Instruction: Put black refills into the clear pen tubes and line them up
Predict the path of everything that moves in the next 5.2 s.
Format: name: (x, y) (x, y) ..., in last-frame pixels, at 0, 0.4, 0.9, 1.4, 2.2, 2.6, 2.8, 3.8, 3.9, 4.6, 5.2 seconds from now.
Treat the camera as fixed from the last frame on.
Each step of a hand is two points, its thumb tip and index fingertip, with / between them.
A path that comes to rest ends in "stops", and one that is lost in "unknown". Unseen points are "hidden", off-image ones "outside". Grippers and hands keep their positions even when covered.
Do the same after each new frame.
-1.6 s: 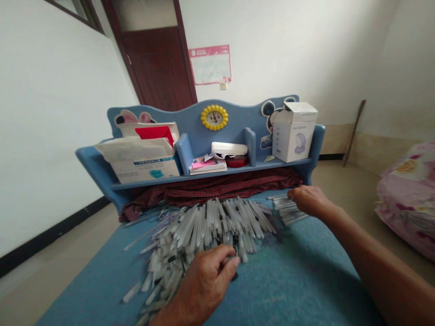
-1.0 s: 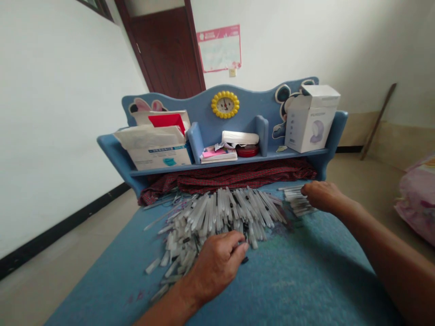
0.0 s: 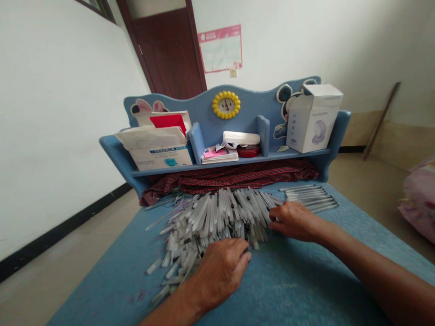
clear pen tube: hidden hidden (263, 194) (230, 223) (199, 215) (194, 221) (195, 221) (211, 228) (215, 228) (218, 235) (221, 230)
black pen refill: hidden hidden hidden hidden hidden hidden hidden (251, 184) (253, 183) (235, 211) hidden
left hand: (248, 256)/(249, 257) (249, 256)/(250, 258) (248, 247)/(250, 249) (235, 222)/(237, 222) (201, 203)/(204, 209) (199, 204)/(202, 210) (198, 205)/(201, 213) (219, 227)/(212, 241) (221, 229)/(214, 242) (226, 235)/(221, 248) (228, 233)/(224, 247)
right hand: (272, 223)/(277, 224) (269, 227)/(276, 225) (277, 204)/(280, 212) (254, 246)/(257, 250) (255, 239)/(256, 244) (225, 258)/(230, 259) (221, 254)/(224, 259) (269, 164)/(272, 171) (272, 162)/(275, 169) (246, 189)/(249, 198) (272, 198)/(269, 202)

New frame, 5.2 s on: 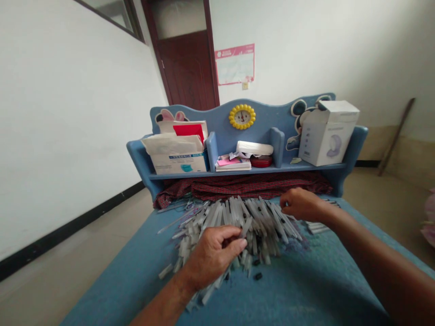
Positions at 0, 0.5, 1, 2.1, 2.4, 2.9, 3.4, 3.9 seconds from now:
clear pen tube: (238, 238) (240, 243) (243, 245) (236, 259) (233, 261) (233, 261) (240, 263) (240, 264)
left hand: (245, 242)/(241, 255) (247, 246)/(242, 260) (248, 250)/(242, 264) (247, 236)/(242, 251) (244, 236)/(242, 247) (244, 241)/(241, 254) (251, 254)/(251, 260) (253, 257)/(251, 265)
right hand: (286, 210)/(283, 213) (288, 219)/(284, 221) (266, 230)/(264, 232) (251, 241)/(250, 246) (248, 242)/(242, 245) (251, 232)/(249, 231) (261, 230)/(257, 229) (263, 234)/(260, 236)

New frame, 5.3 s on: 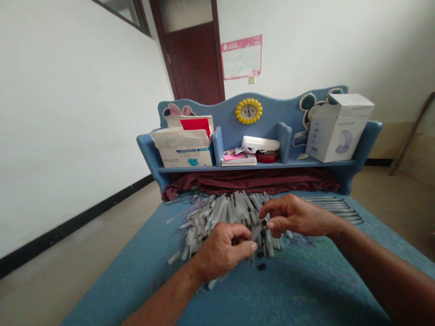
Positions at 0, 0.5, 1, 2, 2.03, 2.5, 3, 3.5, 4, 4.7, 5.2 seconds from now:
clear pen tube: (245, 248) (246, 247) (248, 247) (249, 245) (249, 245) (250, 246) (249, 249) (233, 220) (231, 216) (219, 211) (210, 208)
left hand: (256, 247)/(251, 254) (257, 247)/(251, 254) (257, 248)/(251, 254) (256, 251)/(249, 253) (255, 251)/(249, 252) (260, 250)/(254, 254) (258, 248)/(253, 254) (239, 214)/(233, 221) (237, 213)/(233, 220) (224, 205)/(223, 210) (214, 201)/(215, 209)
right hand: (263, 226)/(263, 229) (262, 227)/(267, 231) (260, 222)/(275, 236) (258, 226)/(274, 237) (257, 225)/(274, 237) (260, 220)/(276, 233) (258, 215)/(275, 228) (267, 239)/(271, 245) (271, 251)/(267, 255) (240, 276)/(246, 278) (222, 264)/(229, 267)

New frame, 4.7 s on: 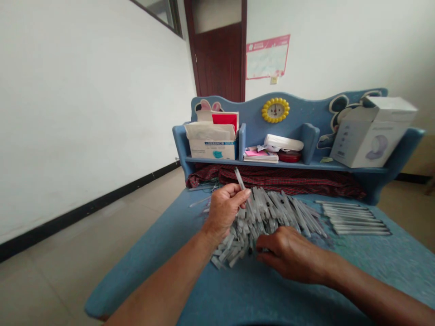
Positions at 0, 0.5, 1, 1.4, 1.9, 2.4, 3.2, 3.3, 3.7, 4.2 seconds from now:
clear pen tube: (245, 196) (238, 192) (236, 192) (237, 191) (239, 193) (258, 209) (259, 209) (256, 206) (250, 199) (247, 198)
black pen refill: hidden hidden hidden hidden (257, 246) (259, 242) (267, 247) (263, 247) (274, 250) (274, 250)
left hand: (251, 191)/(249, 196) (242, 186)/(241, 194) (241, 185)/(239, 194) (242, 186)/(240, 193) (244, 188)/(242, 195) (265, 204)/(259, 213) (264, 203)/(261, 212) (260, 200)/(257, 209) (253, 194)/(251, 204) (251, 193)/(249, 202)
right hand: (261, 256)/(265, 259) (243, 244)/(249, 248) (232, 232)/(238, 233) (248, 238)/(248, 242) (276, 249)/(274, 257) (272, 245)/(274, 252) (277, 250)/(280, 256) (271, 256)/(273, 262) (239, 277)/(236, 283) (234, 277)/(237, 281)

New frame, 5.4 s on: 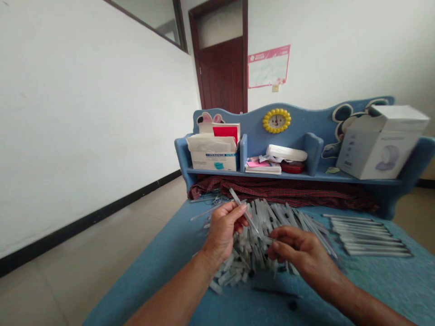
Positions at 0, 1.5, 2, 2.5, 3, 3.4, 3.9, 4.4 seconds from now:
clear pen tube: (245, 213) (251, 215) (254, 217) (257, 217) (260, 219) (268, 217) (288, 250) hidden
left hand: (247, 206)/(246, 215) (253, 209)/(252, 215) (259, 216)/(257, 220) (264, 218)/(260, 221) (264, 217)/(261, 222) (265, 216)/(261, 221) (278, 230)/(261, 234) (284, 236)/(275, 251)
right hand: (270, 243)/(269, 243) (270, 238)/(273, 239) (270, 242)/(269, 243) (272, 241)/(273, 245) (274, 237)/(276, 242) (273, 231)/(276, 248) (276, 253)/(265, 247) (359, 245)/(349, 249)

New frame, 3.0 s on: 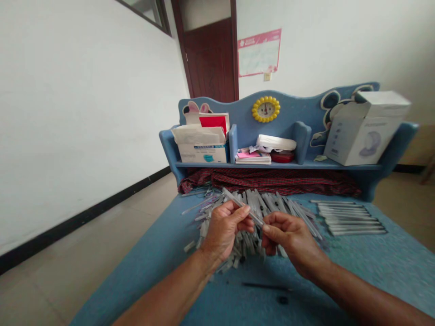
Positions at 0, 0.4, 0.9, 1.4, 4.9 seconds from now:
clear pen tube: (245, 209) (249, 208) (264, 238) hidden (369, 238)
left hand: (252, 207)/(249, 213) (253, 206)/(249, 211) (265, 219)/(249, 224) (271, 224)/(262, 239) (272, 231)/(265, 240)
right hand: (261, 226)/(264, 230) (261, 220)/(264, 236) (263, 240)/(253, 236) (340, 227)/(331, 232) outside

